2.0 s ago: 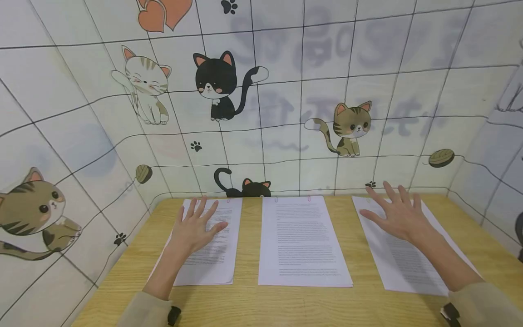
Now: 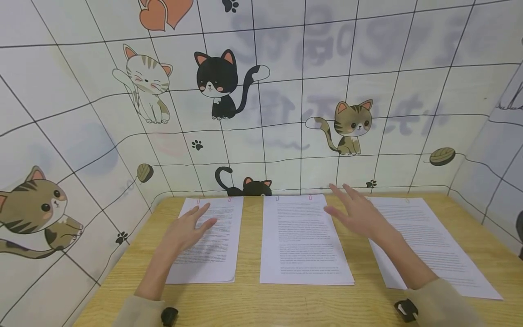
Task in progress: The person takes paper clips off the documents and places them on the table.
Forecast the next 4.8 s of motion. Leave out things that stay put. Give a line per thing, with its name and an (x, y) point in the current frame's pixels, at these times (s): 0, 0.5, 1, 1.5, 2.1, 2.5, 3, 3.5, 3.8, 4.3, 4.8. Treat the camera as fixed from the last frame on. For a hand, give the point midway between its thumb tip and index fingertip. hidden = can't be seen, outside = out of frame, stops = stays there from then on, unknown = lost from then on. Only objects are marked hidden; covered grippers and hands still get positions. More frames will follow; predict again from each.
pink paper clip: (230, 199) (230, 199) (230, 199) (230, 199) (230, 199) (230, 199) (228, 201) (230, 202) (233, 203) (222, 181) (230, 174)
pink paper clip: (199, 202) (199, 202) (199, 202) (199, 202) (199, 202) (199, 202) (197, 202) (198, 202) (200, 200) (190, 186) (193, 178)
left hand: (215, 211) (205, 210) (196, 215) (184, 219) (175, 227) (175, 234) (177, 236) (178, 235) (178, 235) (178, 232) (183, 222)
right hand: (333, 197) (311, 200) (286, 209) (264, 218) (248, 227) (244, 231) (241, 232) (238, 228) (236, 234) (237, 222) (247, 216)

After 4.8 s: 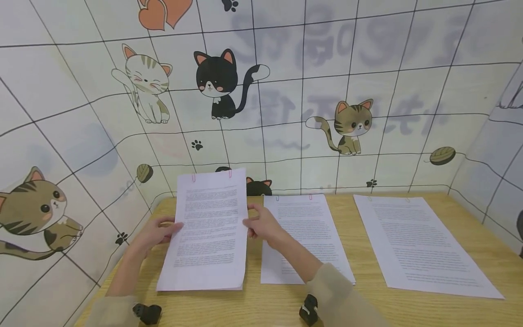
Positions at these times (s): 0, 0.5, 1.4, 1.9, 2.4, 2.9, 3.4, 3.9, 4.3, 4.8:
stack of printed white pages: (208, 229) (219, 228) (256, 226) (278, 226) (289, 226) (293, 232) (294, 237) (294, 243) (294, 246) (290, 244)
pink paper clip: (230, 174) (245, 172) (273, 164) (295, 161) (310, 162) (323, 168) (333, 181) (336, 189) (337, 189) (357, 177)
pink paper clip: (193, 178) (206, 173) (228, 167) (248, 164) (258, 165) (266, 169) (273, 178) (276, 181) (277, 182) (272, 180)
left hand: (183, 223) (195, 215) (229, 222) (250, 223) (261, 224) (262, 227) (264, 228) stops
right hand: (247, 216) (259, 214) (296, 214) (320, 218) (331, 216) (335, 196) (342, 184) (343, 186) (344, 186) (365, 174)

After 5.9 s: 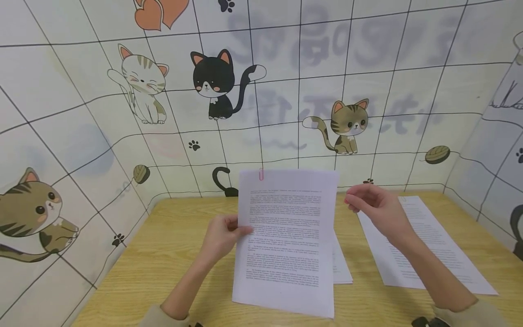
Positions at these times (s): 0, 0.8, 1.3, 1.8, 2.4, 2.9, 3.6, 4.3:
pink paper clip: (348, 199) (349, 230) (348, 249) (347, 257) (350, 259) stops
right hand: (351, 198) (351, 229) (352, 250) (352, 258) (353, 254) (353, 232) (351, 198) (340, 183)

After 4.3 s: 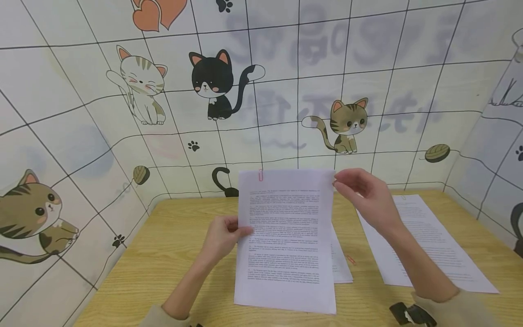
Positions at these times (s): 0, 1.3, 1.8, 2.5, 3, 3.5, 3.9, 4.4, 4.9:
stack of printed white pages: (285, 237) (285, 243) (284, 245) (282, 248) (281, 250) (282, 251) (284, 249) (285, 247) (285, 245)
pink paper clip: (261, 175) (276, 184) (278, 189) (280, 192) (281, 191) (286, 187) (290, 185) (295, 180) (302, 183)
right hand: (339, 182) (292, 180) (285, 185) (288, 187) (289, 186) (293, 182) (298, 179) (303, 176) (309, 181)

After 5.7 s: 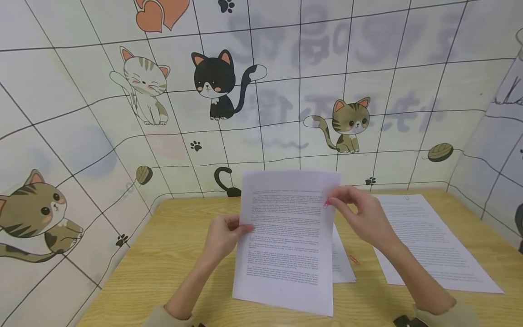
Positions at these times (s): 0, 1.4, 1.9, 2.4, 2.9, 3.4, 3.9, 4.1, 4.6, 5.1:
stack of printed white pages: (286, 239) (285, 235) (285, 235) (285, 235) (284, 235) (285, 235) (285, 234) (285, 233) (284, 229) (281, 227)
pink paper clip: (327, 203) (358, 250) (359, 257) stops
right hand: (333, 202) (361, 246) (360, 253) (361, 254) (361, 241) (354, 223) (339, 214) (332, 217) (329, 227) (328, 230)

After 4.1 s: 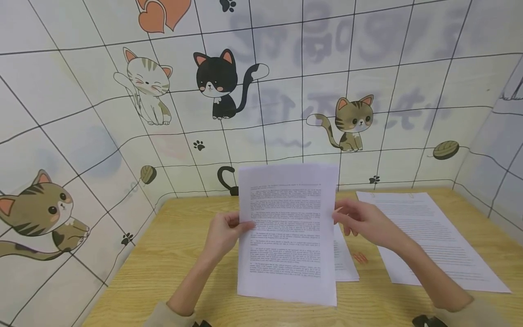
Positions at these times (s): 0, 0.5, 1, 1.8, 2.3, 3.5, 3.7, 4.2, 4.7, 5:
stack of printed white pages: (288, 232) (287, 227) (283, 225) (268, 212) (252, 209) (222, 221) (217, 223) (213, 230) (211, 235) (211, 236)
left hand: (257, 223) (257, 221) (253, 220) (238, 209) (224, 204) (199, 209) (196, 212) (192, 218) (192, 223) (189, 230)
right hand: (335, 215) (332, 225) (331, 228) (314, 219) (294, 213) (259, 221) (255, 226) (249, 232) (245, 237) (246, 241)

